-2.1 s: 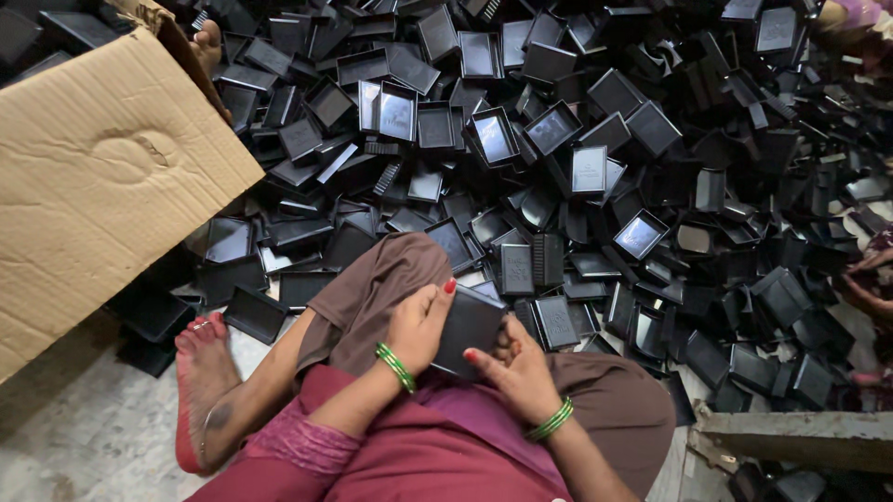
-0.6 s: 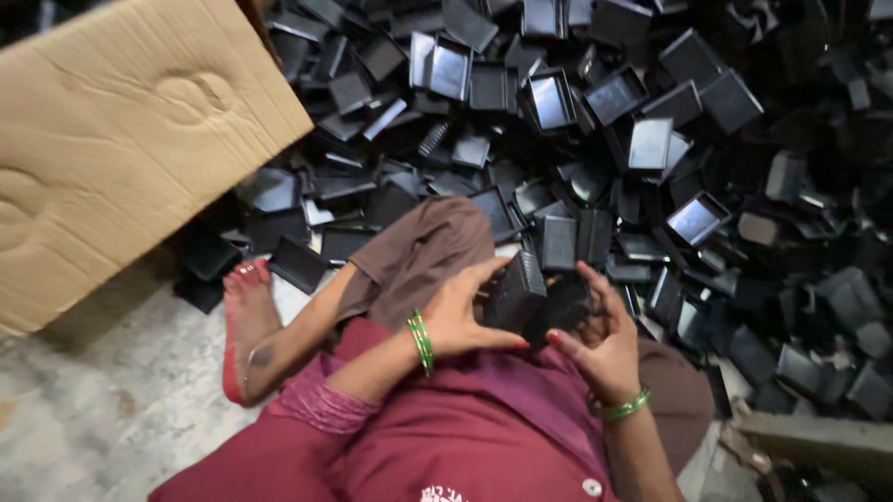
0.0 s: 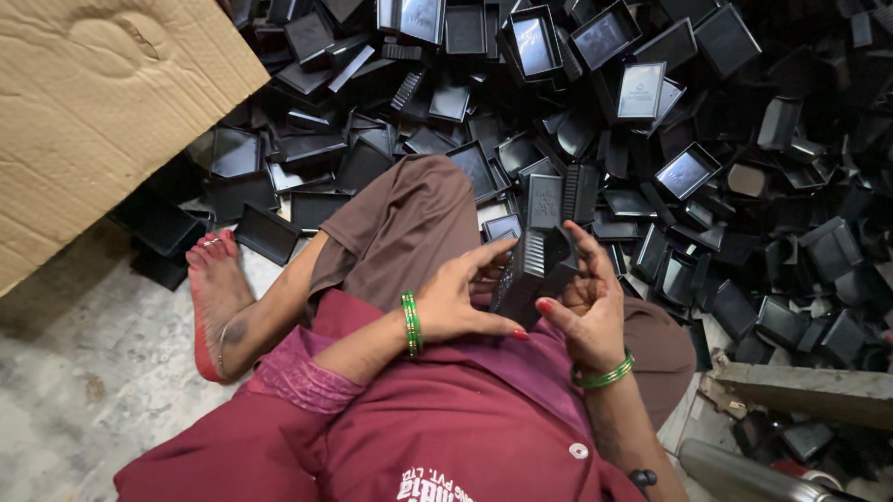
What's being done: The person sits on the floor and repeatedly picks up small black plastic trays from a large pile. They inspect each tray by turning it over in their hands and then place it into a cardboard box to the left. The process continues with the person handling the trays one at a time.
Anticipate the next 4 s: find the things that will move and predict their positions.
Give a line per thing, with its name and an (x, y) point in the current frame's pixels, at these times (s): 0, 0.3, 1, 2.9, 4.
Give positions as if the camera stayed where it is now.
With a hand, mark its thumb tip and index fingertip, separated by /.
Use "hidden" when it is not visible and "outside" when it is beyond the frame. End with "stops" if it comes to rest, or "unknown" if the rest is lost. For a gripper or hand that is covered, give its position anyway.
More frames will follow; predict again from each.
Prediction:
black plastic tray: (558, 262) (550, 267) (535, 272) hidden hidden
closed black plastic case: hidden hidden hidden (507, 253) (535, 233)
left hand: (515, 333)/(516, 240) (514, 330)/(513, 240) (514, 324)/(516, 230) outside (536, 242)/(499, 206)
right hand: (538, 305)/(571, 222) (534, 304)/(564, 223) (518, 312)/(550, 225) (569, 230)/(598, 219) (576, 244)/(593, 230)

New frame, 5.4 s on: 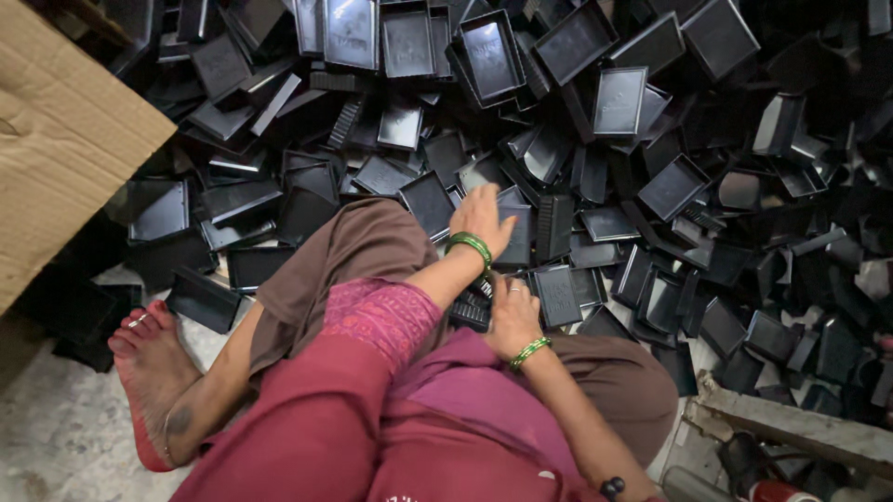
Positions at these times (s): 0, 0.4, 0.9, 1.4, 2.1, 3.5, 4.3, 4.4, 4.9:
black ribbed plastic case: (554, 227) (558, 219) (561, 196) (505, 266) (535, 300) (533, 326) outside outside hidden
closed black plastic case: (555, 296) (555, 296) (555, 296) (565, 320) (575, 297) (601, 337) hidden hidden hidden
left hand: (514, 219)/(495, 188) (569, 220)/(549, 182) (571, 195)/(548, 159) (504, 247)/(516, 248) (539, 273)/(539, 281) (515, 293)/(546, 301) outside outside (228, 181)/(228, 179)
right hand: (473, 325)/(498, 272) (455, 308)/(454, 267) (474, 311)/(476, 277) (562, 332)/(578, 290) (581, 292)/(570, 290) (610, 329)/(610, 296) outside (102, 124)/(48, 23) (489, 247)/(488, 221)

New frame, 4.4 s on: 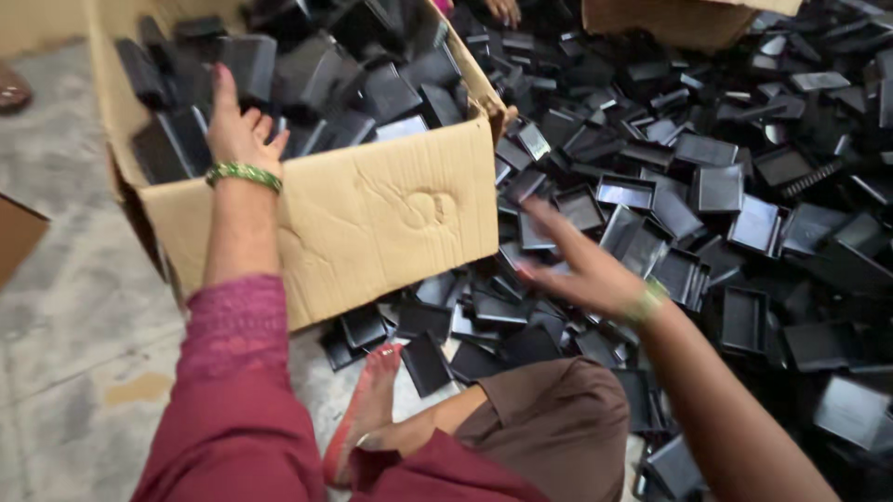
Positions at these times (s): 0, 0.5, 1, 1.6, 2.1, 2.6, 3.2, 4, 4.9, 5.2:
left hand: (215, 53)/(242, 81) (542, 332)/(538, 328) (546, 428)/(518, 403) (499, 442)/(492, 430) (510, 491)/(530, 464) (489, 445)/(499, 414) (418, 396)/(402, 395) (713, 401)/(694, 360) outside outside
right hand: (535, 276)/(539, 212) (685, 500)/(690, 471) outside outside outside outside outside outside/(736, 483) outside outside

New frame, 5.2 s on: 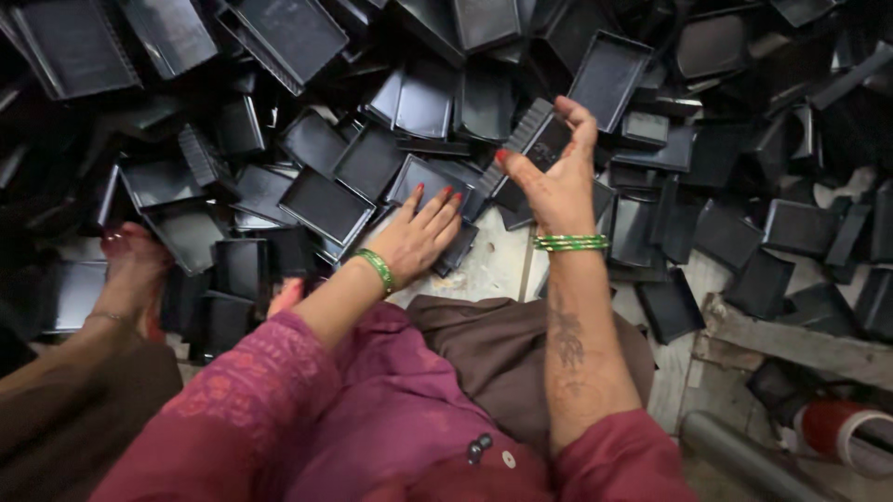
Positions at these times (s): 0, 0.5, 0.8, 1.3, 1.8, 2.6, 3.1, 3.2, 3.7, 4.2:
black ribbed plastic tray: (527, 148) (554, 159) (541, 165) (480, 176) (472, 173) (400, 197) (355, 312) (375, 313) (355, 272) (355, 272)
shallow black plastic tray: (433, 192) (428, 201) (419, 155) (419, 162) (450, 171) (406, 188) (361, 296) (382, 298) hidden hidden
shallow black plastic tray: hidden hidden hidden hidden hidden (427, 264) (437, 251) (439, 244) (524, 111) (550, 110)
black ribbed plastic tray: hidden hidden hidden hidden hidden hidden hidden hidden (455, 220) (486, 239)
left hand: (435, 246)/(457, 216) (437, 253)/(435, 241) (388, 148)/(394, 129) (437, 162)/(407, 132) (456, 162)/(439, 135) (403, 150)/(383, 168) (392, 287)/(364, 266) (410, 306)/(387, 279) (460, 261)/(491, 223) (494, 244)/(506, 212)
right hand: (503, 158)/(558, 100) (503, 159)/(567, 99) (514, 152)/(533, 116) (452, 180)/(453, 110) (467, 166)/(481, 99) (438, 173)/(433, 131) (422, 242)/(420, 226) (421, 231)/(421, 218) (565, 122)/(532, 68) (617, 98)/(582, 40)

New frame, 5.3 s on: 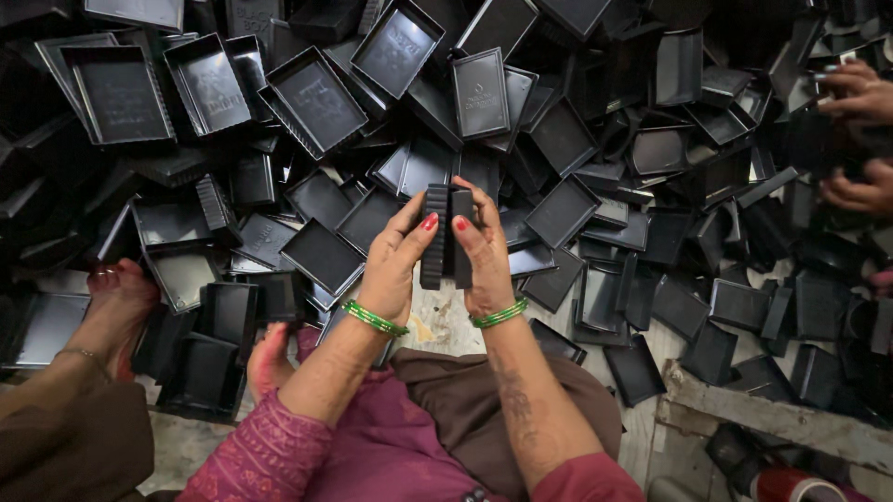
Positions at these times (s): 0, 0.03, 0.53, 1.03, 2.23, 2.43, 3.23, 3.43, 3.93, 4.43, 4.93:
shallow black plastic tray: (462, 238) (458, 238) (456, 240) (439, 241) (428, 345) hidden hidden hidden hidden hidden hidden
black ribbed plastic tray: (435, 237) (436, 237) (448, 240) (434, 240) (426, 347) (422, 336) stops
shallow black ribbed tray: hidden hidden hidden hidden (447, 252) (450, 251) (493, 220) (493, 223) (497, 220) (490, 244) (484, 215)
deep black ribbed lid: hidden hidden hidden hidden hidden hidden (279, 36) (275, 36) (213, 2) (461, 222) (471, 214)
left hand: (432, 225)/(432, 192) (433, 226)/(431, 192) (440, 230)/(440, 200) (424, 225)/(433, 200) (441, 311)/(419, 314) (427, 281)/(406, 275) (340, 117)/(286, 39) (307, 89)/(291, 17) (218, 39)/outside (450, 212)/(449, 175) (505, 243)/(428, 179)
right hand: (456, 222)/(459, 183) (455, 222)/(459, 183) (476, 220)/(465, 182) (436, 227)/(450, 182) (448, 265)/(456, 240) (448, 283)/(448, 234) (516, 191)/(479, 183) (511, 198)/(480, 184) (523, 198)/(480, 166) (502, 213)/(460, 192) (491, 206)/(461, 167)

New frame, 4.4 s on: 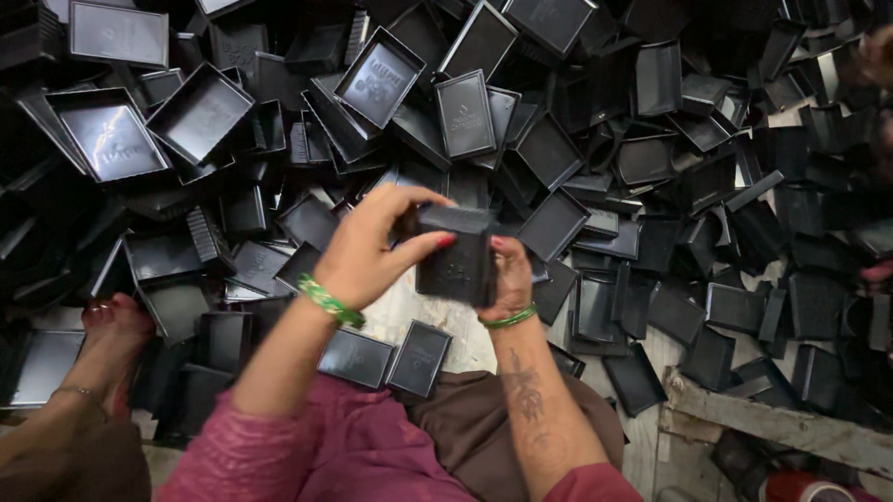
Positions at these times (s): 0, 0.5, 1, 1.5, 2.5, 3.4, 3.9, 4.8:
shallow black ribbed tray: (486, 265) (478, 238) (497, 225) (470, 240) (480, 243) stops
deep black ribbed lid: (452, 255) (462, 243) (471, 252) (446, 240) (456, 244) (454, 243) (456, 240) (427, 236)
left hand: (442, 242)/(439, 206) (499, 268)/(419, 208) (510, 293)/(448, 207) (466, 245)/(429, 204) (479, 252)/(441, 212) (474, 257)/(443, 204) (478, 263)/(435, 205) (395, 203)/(438, 211)
right hand: (495, 237)/(453, 216) (483, 232)/(452, 192) (527, 216)/(473, 187) (473, 250)/(469, 188) (486, 238)/(477, 190) (479, 245)/(482, 190) (480, 250)/(477, 190) (506, 221)/(479, 181)

